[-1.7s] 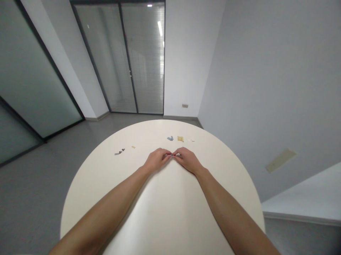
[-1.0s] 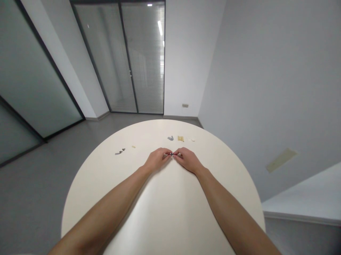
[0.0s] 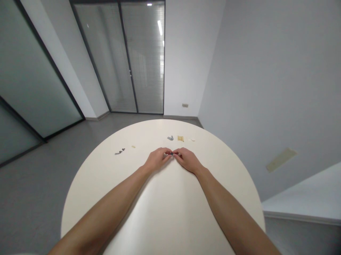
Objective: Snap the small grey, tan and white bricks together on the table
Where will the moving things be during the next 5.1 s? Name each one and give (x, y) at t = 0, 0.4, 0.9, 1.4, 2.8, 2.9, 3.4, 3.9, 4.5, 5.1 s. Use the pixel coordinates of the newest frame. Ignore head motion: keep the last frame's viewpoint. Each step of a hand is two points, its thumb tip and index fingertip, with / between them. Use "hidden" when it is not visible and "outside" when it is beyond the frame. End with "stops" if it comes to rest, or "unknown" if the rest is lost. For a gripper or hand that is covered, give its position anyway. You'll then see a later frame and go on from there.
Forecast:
small dark grey brick assembly: (172, 153) (172, 154) (172, 155) (172, 156) hidden hidden hidden hidden (165, 138) (164, 138)
left hand: (171, 156)/(172, 154) (170, 155)/(171, 155) (170, 155)/(171, 156) (169, 157)/(171, 156) (163, 153)/(164, 154) (164, 153)/(165, 153) (167, 151)/(163, 144) (164, 148)/(163, 142) (166, 149)/(166, 141) (150, 149)/(144, 142)

